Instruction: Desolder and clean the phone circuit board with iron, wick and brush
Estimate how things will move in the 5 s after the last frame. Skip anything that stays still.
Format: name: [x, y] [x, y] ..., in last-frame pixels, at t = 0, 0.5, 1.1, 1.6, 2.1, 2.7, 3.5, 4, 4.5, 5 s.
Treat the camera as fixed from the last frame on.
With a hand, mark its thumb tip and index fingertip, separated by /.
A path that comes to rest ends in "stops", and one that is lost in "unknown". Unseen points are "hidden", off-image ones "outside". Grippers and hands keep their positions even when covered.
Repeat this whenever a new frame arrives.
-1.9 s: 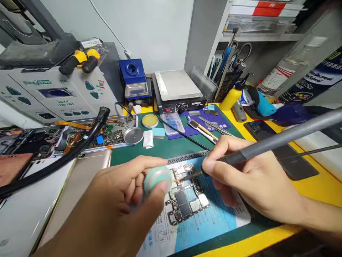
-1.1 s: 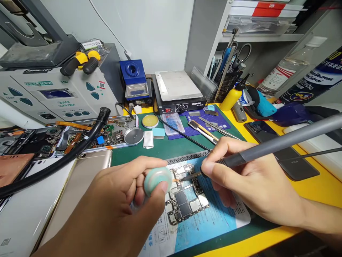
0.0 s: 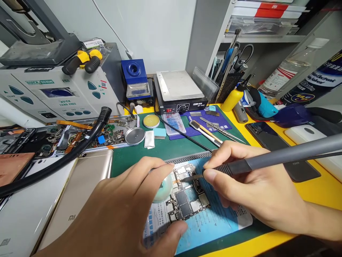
grey soldering iron: [259, 161] [260, 163] [260, 164] [260, 161] [260, 156] [260, 151] [258, 158] [259, 157] [256, 162] [254, 163]
green desoldering wick spool: [162, 187] [163, 187] [163, 189] [163, 189] [155, 189] [149, 183] [148, 188] [153, 185] stops
phone circuit board: [185, 196] [185, 196] [185, 196] [185, 196] [183, 192] [175, 190] stops
left hand: [165, 209]/[176, 170] [165, 209]/[173, 170] [167, 203]/[177, 167] [167, 203]/[177, 167] [155, 193]/[168, 168] [152, 183]/[161, 170] [142, 192]/[168, 191] [139, 195]/[167, 194] [144, 192]/[166, 192] [142, 191]/[166, 191]
right hand: [199, 178]/[213, 178] [201, 176]/[212, 178] [201, 175]/[210, 179] [199, 175]/[210, 177] [196, 172]/[213, 172] [199, 171]/[213, 171] [199, 165]/[209, 170] [195, 173]/[209, 170] [191, 179]/[205, 174] [194, 174]/[203, 176]

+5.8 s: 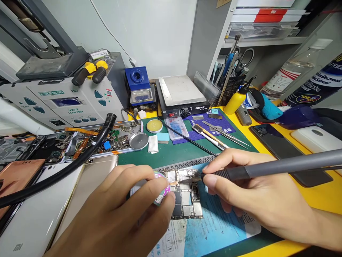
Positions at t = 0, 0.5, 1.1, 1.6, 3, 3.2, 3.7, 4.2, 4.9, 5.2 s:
grey soldering iron: [258, 170] [258, 170] [258, 170] [258, 170] [257, 169] [256, 169] [261, 180] [264, 184] [261, 177] [261, 178]
green desoldering wick spool: [160, 193] [160, 194] [161, 195] [161, 195] [163, 195] [163, 195] [152, 185] stops
left hand: [146, 199]/[170, 199] [150, 199]/[169, 198] [149, 202]/[171, 200] [151, 203]/[169, 201] [161, 204]/[172, 199] [158, 204]/[174, 197] [158, 201]/[172, 197] [163, 204]/[172, 197] stops
right hand: [197, 179]/[206, 182] [199, 175]/[206, 179] [200, 179]/[207, 182] [199, 177]/[207, 182] [195, 179]/[206, 180] [195, 179]/[207, 180] [202, 181]/[205, 185] [204, 179]/[207, 187] [204, 175]/[206, 184] [203, 176]/[204, 184]

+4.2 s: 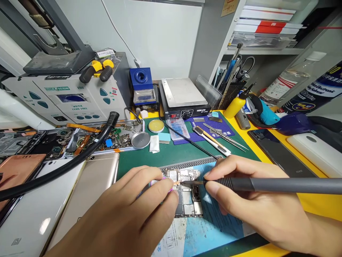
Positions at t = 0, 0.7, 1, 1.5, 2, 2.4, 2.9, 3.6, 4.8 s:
grey soldering iron: [262, 184] [260, 178] [260, 179] [258, 179] [262, 183] [266, 187] [265, 187] [265, 182] [265, 190]
left hand: [165, 202]/[173, 196] [164, 205]/[175, 195] [164, 203]/[176, 194] [165, 204]/[176, 196] [167, 205]/[173, 200] [169, 210]/[179, 201] [168, 209]/[177, 199] [167, 207]/[174, 197] [170, 209]/[176, 198]

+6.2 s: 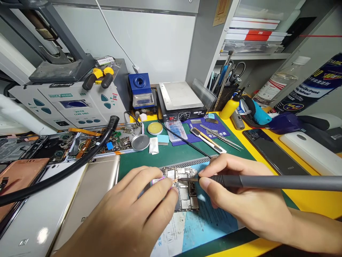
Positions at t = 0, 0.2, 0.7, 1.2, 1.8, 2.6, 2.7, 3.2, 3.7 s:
grey soldering iron: [253, 181] [253, 185] [254, 183] [253, 186] [252, 183] [252, 184] [252, 184] [252, 182] [258, 177]
green desoldering wick spool: [156, 181] [155, 182] [164, 192] [164, 193] [164, 193] [164, 194] [164, 194] [164, 193] [152, 180]
left hand: [167, 203]/[175, 194] [166, 204]/[174, 195] [166, 202]/[173, 195] [166, 202]/[173, 195] [168, 206]/[173, 194] [168, 204]/[173, 195] [168, 205]/[173, 196] [165, 204]/[173, 195] [146, 189]/[168, 178]
right hand: [201, 178]/[203, 186] [204, 179]/[204, 186] [204, 180]/[207, 187] [203, 182]/[205, 187] [202, 178]/[205, 186] [203, 178]/[206, 187] [203, 178]/[206, 187] [202, 178]/[204, 186] [202, 166]/[207, 178]

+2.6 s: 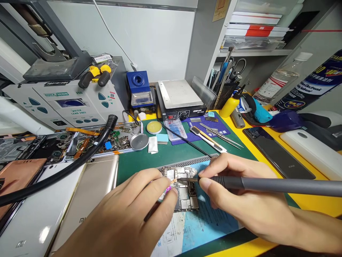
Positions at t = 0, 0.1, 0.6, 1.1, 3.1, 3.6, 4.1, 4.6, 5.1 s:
grey soldering iron: [253, 183] [253, 183] [253, 182] [259, 176] [255, 150] [253, 144] [297, 144] [305, 145] outside
green desoldering wick spool: [163, 193] [163, 193] [163, 193] [151, 180] hidden hidden hidden [192, 223] [187, 223]
left hand: [167, 204]/[172, 195] [167, 205]/[172, 196] [164, 204]/[172, 194] [145, 189]/[167, 178] unknown
right hand: [203, 178]/[205, 187] [203, 178]/[205, 187] [202, 177]/[204, 186] [202, 166]/[207, 177] [197, 146]/[204, 148] [205, 142]/[211, 146] [229, 133]/[234, 137] [227, 130]/[218, 131] [247, 164]/[250, 171]

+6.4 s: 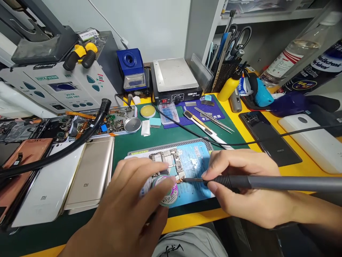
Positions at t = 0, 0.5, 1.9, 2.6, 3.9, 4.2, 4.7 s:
grey soldering iron: [259, 182] [259, 187] [257, 192] stops
green desoldering wick spool: [165, 190] [165, 182] [164, 181] [164, 181] [164, 177] [163, 175] [164, 174]
left hand: [155, 197]/[172, 183] [160, 185]/[168, 162] [158, 184]/[167, 164] [157, 185]/[167, 163] [159, 184]/[168, 164] [161, 183]/[167, 163] [162, 185]/[168, 161]
right hand: [207, 182]/[210, 186] [209, 185]/[212, 192] [215, 183]/[211, 192] [213, 184]/[209, 194] [212, 183]/[209, 192] [212, 184]/[209, 193] [212, 184]/[209, 191]

